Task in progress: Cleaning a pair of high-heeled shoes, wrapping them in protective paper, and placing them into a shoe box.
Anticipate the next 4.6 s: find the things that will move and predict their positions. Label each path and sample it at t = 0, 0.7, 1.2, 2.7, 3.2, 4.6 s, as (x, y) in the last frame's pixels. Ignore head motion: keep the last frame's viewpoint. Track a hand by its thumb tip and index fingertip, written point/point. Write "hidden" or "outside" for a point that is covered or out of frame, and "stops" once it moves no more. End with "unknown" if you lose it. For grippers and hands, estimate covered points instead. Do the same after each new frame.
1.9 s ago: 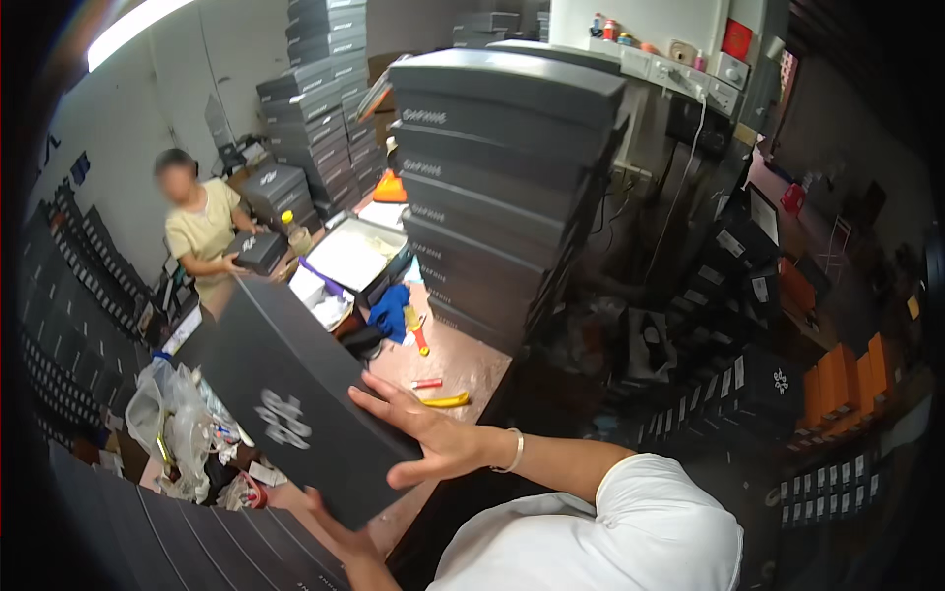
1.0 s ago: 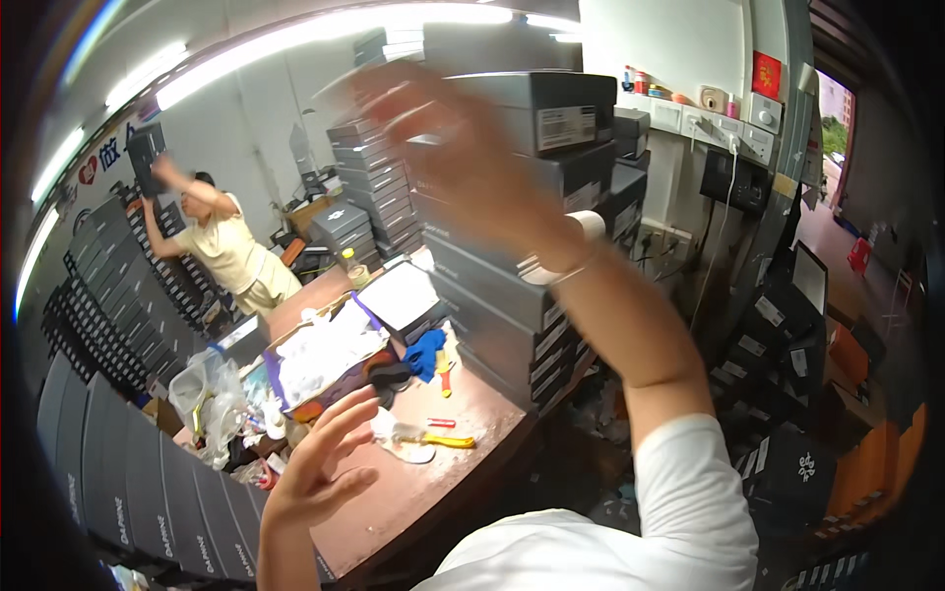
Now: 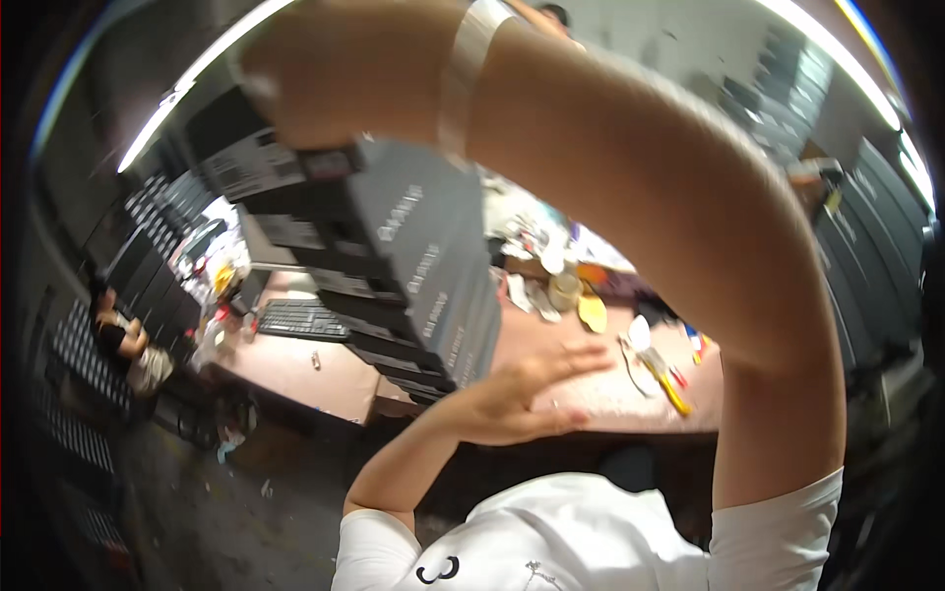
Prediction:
grey shoe box base with tissue lining: (273, 155) (509, 292) (585, 393) (609, 367) stops
grey shoe box lid: (236, 115) (604, 228) (585, 383) (535, 370) stops
black high-heeled shoe: hidden hidden hidden (578, 371) (538, 359) (528, 355)
black high-heeled shoe: hidden hidden hidden (619, 390) (608, 345) (679, 354)
left hand: (583, 421)/(610, 362) (451, 294)/(528, 269) (565, 375)/(554, 385) (564, 341)/(586, 356) (544, 365)/(529, 346) (610, 353)/(614, 346)
right hand: (306, 133)/(301, 87) (681, 332)/(680, 311) (608, 409)/(621, 398) (659, 327)/(662, 321) (639, 382)/(643, 378) (622, 375)/(619, 374)

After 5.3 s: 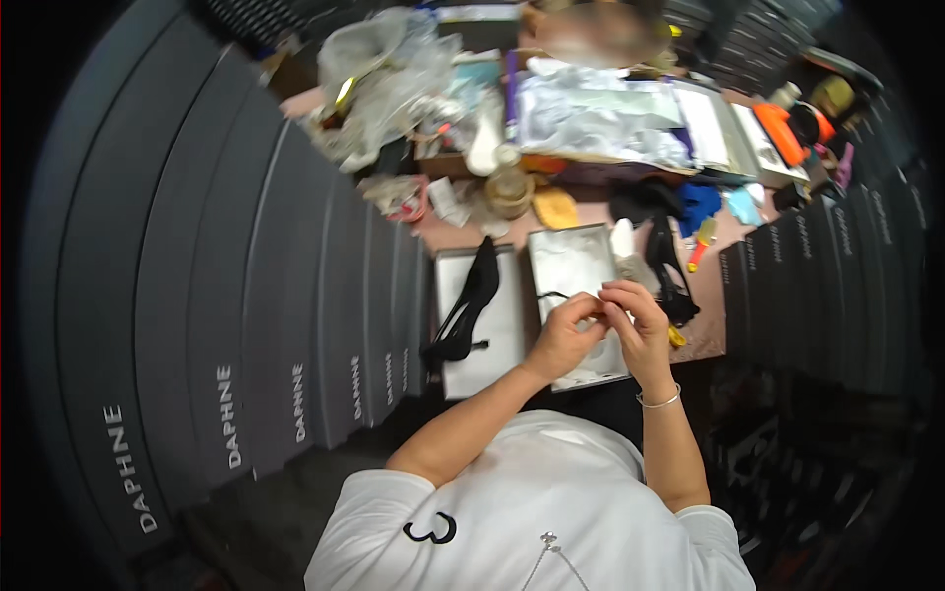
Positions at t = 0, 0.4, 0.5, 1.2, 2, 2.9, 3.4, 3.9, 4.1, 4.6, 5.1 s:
black high-heeled shoe: (467, 303) (477, 297) (488, 291) (493, 307) (477, 313) (494, 318) stops
black high-heeled shoe: (669, 273) (669, 273) (669, 273) (669, 273) (669, 273) (684, 276) (572, 311) (600, 338) (596, 313) (590, 301) (590, 301)
thin black ankle strap with buckle: (569, 298) (556, 349) (549, 344) (543, 341) (567, 358) (714, 341) (644, 348) (635, 361) (676, 347) (567, 298) (606, 347)
crumpled white paper ball: hidden hidden hidden hidden hidden (671, 256) (550, 291) (584, 316) (586, 290) (589, 287) (592, 283)
left hand: (603, 321)/(604, 310) (468, 358)/(467, 331) (503, 356)/(503, 333) (494, 377)/(489, 347) (513, 363)/(507, 350) (685, 306)/(691, 292) (597, 361)/(601, 351) (610, 375)/(620, 358) (597, 370)/(610, 354) (528, 289)/(533, 245) (536, 318)/(530, 271)
right hand: (607, 308)/(603, 292) (557, 324)/(542, 315) (546, 325)/(534, 312) (549, 335)/(539, 325) (575, 351)/(568, 333) (714, 357)/(719, 331) (646, 351)/(642, 333) (644, 375)/(653, 369) (689, 342)/(694, 342) (582, 316)/(585, 294) (617, 344)/(608, 337)

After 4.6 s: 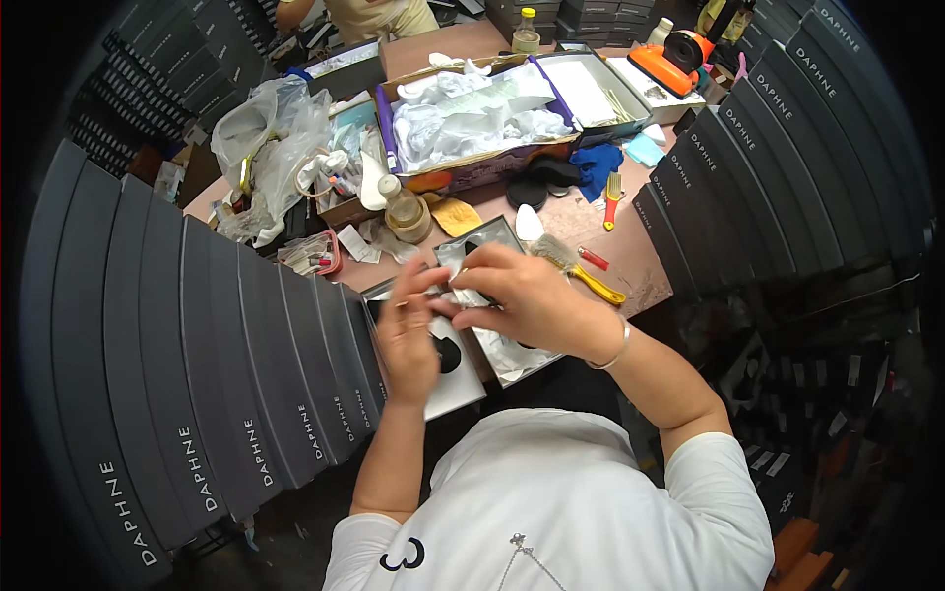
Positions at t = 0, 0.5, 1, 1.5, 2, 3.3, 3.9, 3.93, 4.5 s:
black high-heeled shoe: (481, 260) (481, 260) (481, 260) (515, 290) (506, 282) (515, 289) (517, 282) (517, 283) (510, 282)
thin black ankle strap with buckle: (447, 293) (525, 328) (524, 356) (399, 370) (492, 336) (530, 339) (561, 338) (562, 338) (515, 325)
left hand: (414, 296)/(412, 256) (458, 322)/(437, 281) (524, 363)/(525, 358) (507, 361)/(508, 353) (505, 344)/(501, 339) (510, 342)/(513, 328) (550, 353)/(549, 337) (547, 354)/(547, 339) (478, 309)/(478, 310)
right hand: (474, 305)/(470, 284) (537, 322)/(528, 318) (538, 353)/(531, 350) (539, 340)/(531, 327) (516, 328)/(513, 324) (562, 333)/(554, 328) (576, 329)/(572, 326) (576, 329)/(573, 326) (523, 329)/(523, 317)

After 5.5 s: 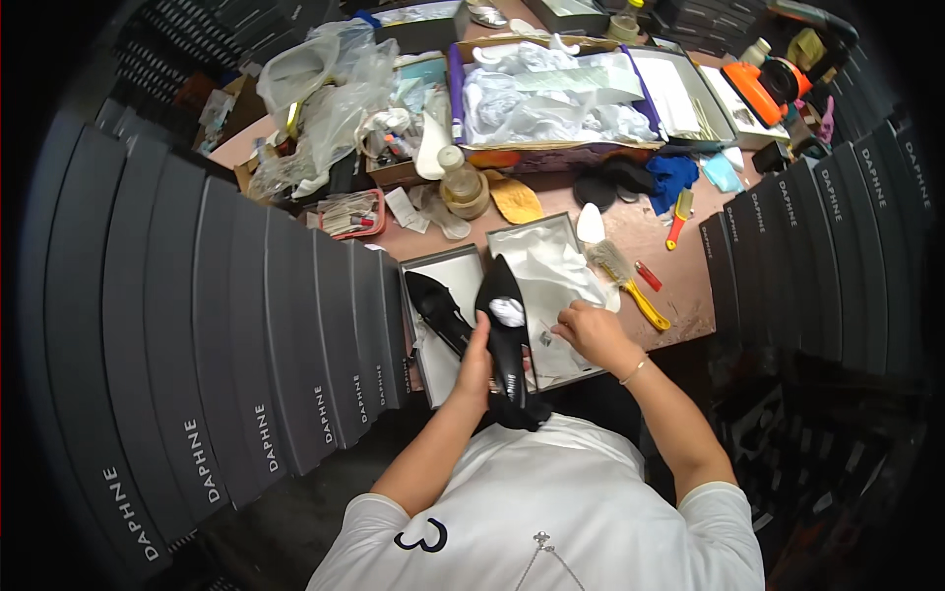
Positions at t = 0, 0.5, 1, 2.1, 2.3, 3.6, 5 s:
black high-heeled shoe: (508, 343) (496, 355) (499, 338) (509, 356) (494, 361) (530, 357) (535, 342)
thin black ankle strap with buckle: (529, 414) (488, 402) (490, 391) (497, 404) (485, 406) (520, 411) (518, 391)
crumpled white paper ball: (506, 312) (555, 273) (549, 284) (556, 283) (550, 294) (517, 328) (534, 315)
white toe-shaped insert: (591, 225) (591, 225) (588, 223) (505, 331) (494, 331) (509, 324) (529, 308)
left hand: (476, 311)/(518, 327) (456, 325)/(501, 340) (461, 309)/(512, 322) (499, 344)/(524, 348) (494, 342)/(515, 350) (514, 336)/(536, 331) (494, 316)/(548, 336)
right hand: (552, 330)/(567, 323) (554, 284)/(568, 279) (565, 260)/(571, 251) (550, 285)/(555, 271) (554, 290)/(559, 272) (526, 333)/(523, 261) (535, 325)/(556, 271)

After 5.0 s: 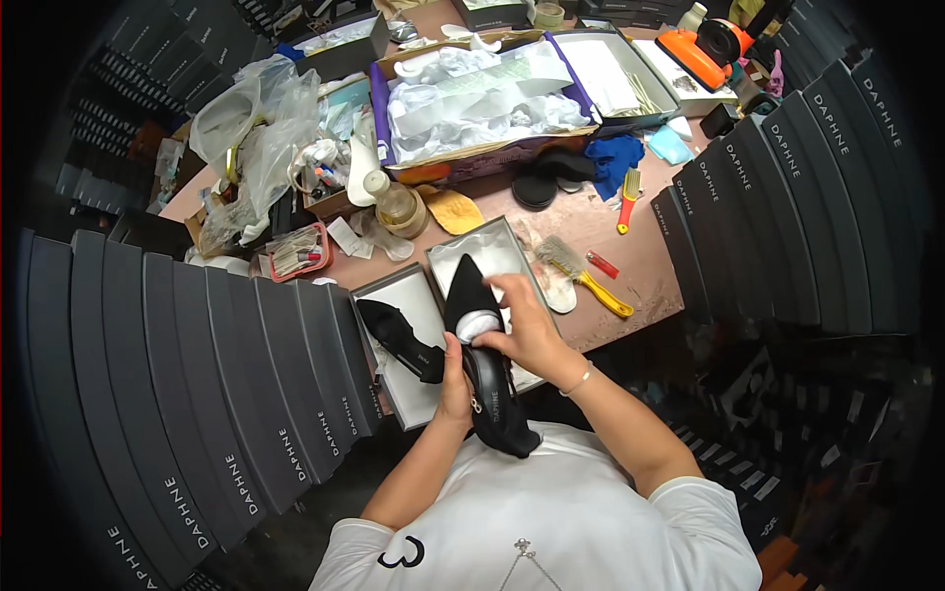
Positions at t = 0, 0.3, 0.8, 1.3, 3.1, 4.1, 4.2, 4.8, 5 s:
black high-heeled shoe: (484, 355) (482, 349) (453, 417) (455, 328) (384, 341) (415, 366) (424, 366) stops
white toe-shaped insert: (475, 319) (466, 312) hidden hidden hidden (389, 354) (397, 349) (405, 352) hidden
small red-handled brush: (628, 201) (628, 201) (628, 201) (629, 204) (497, 416) (627, 220) stops
left hand: (438, 335)/(500, 344) (435, 326)/(496, 330) (487, 374)/(519, 367) (466, 291)/(483, 290) (393, 318)/(422, 317) (453, 352)/(490, 375) (459, 357)/(496, 382) (467, 366)/(490, 372) (466, 347)/(484, 365)
right hand: (482, 337)/(493, 280) (484, 307)/(489, 245) (435, 401)/(390, 402) (623, 210)/(644, 189) (514, 387)/(498, 361) (539, 354)/(537, 350) (531, 346)/(528, 341) (476, 385)/(457, 334) (519, 362)/(504, 330)

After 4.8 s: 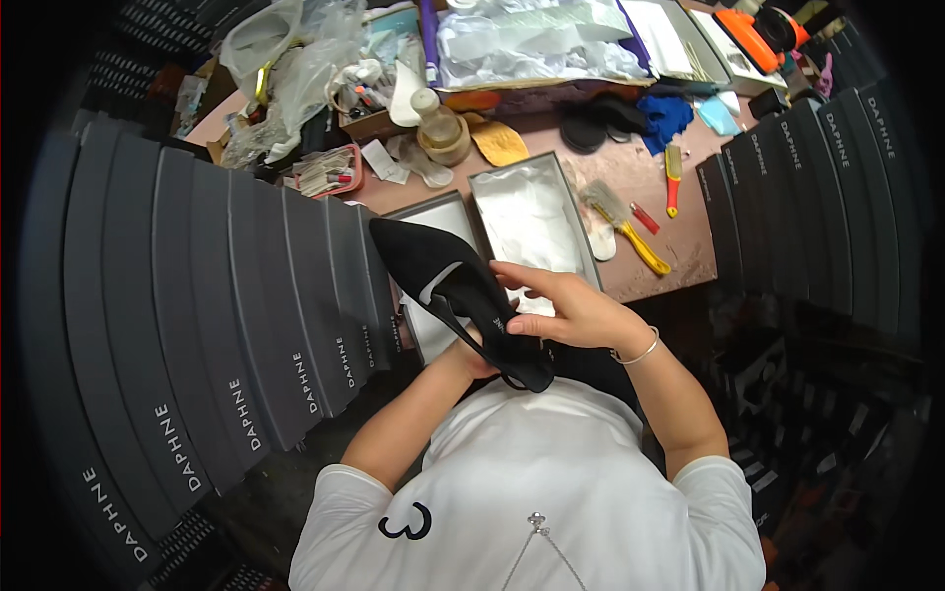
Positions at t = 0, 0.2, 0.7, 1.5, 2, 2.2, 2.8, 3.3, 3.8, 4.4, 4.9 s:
black high-heeled shoe: (461, 303) (453, 305) (452, 286) (538, 256) (557, 272) (545, 261) (541, 298) (535, 325) (513, 327) (515, 319) (522, 301)
large yellow-handled brush: (626, 228) (626, 228) (626, 228) (626, 228) (626, 228) (626, 228) (654, 215) (677, 250) (654, 241) (632, 226) (620, 220)
left hand: (504, 302)/(526, 311) (503, 282)/(520, 303) (501, 266)/(524, 290) (512, 300)/(525, 285) (508, 220)/(586, 235) (503, 212)/(567, 234) (521, 300)/(555, 290) (527, 371)/(547, 319) (504, 365)/(528, 315) (506, 363)/(527, 295) (470, 272)/(546, 300)
right hand: (519, 319)/(503, 263) (563, 301)/(550, 266) (542, 350)/(541, 316) (514, 336)/(531, 280) (576, 349)/(519, 324) (582, 299)/(570, 287) (647, 238)/(656, 210) (640, 326)/(626, 290) (642, 290)/(628, 252) (627, 275)/(623, 231) (620, 245)/(629, 222)

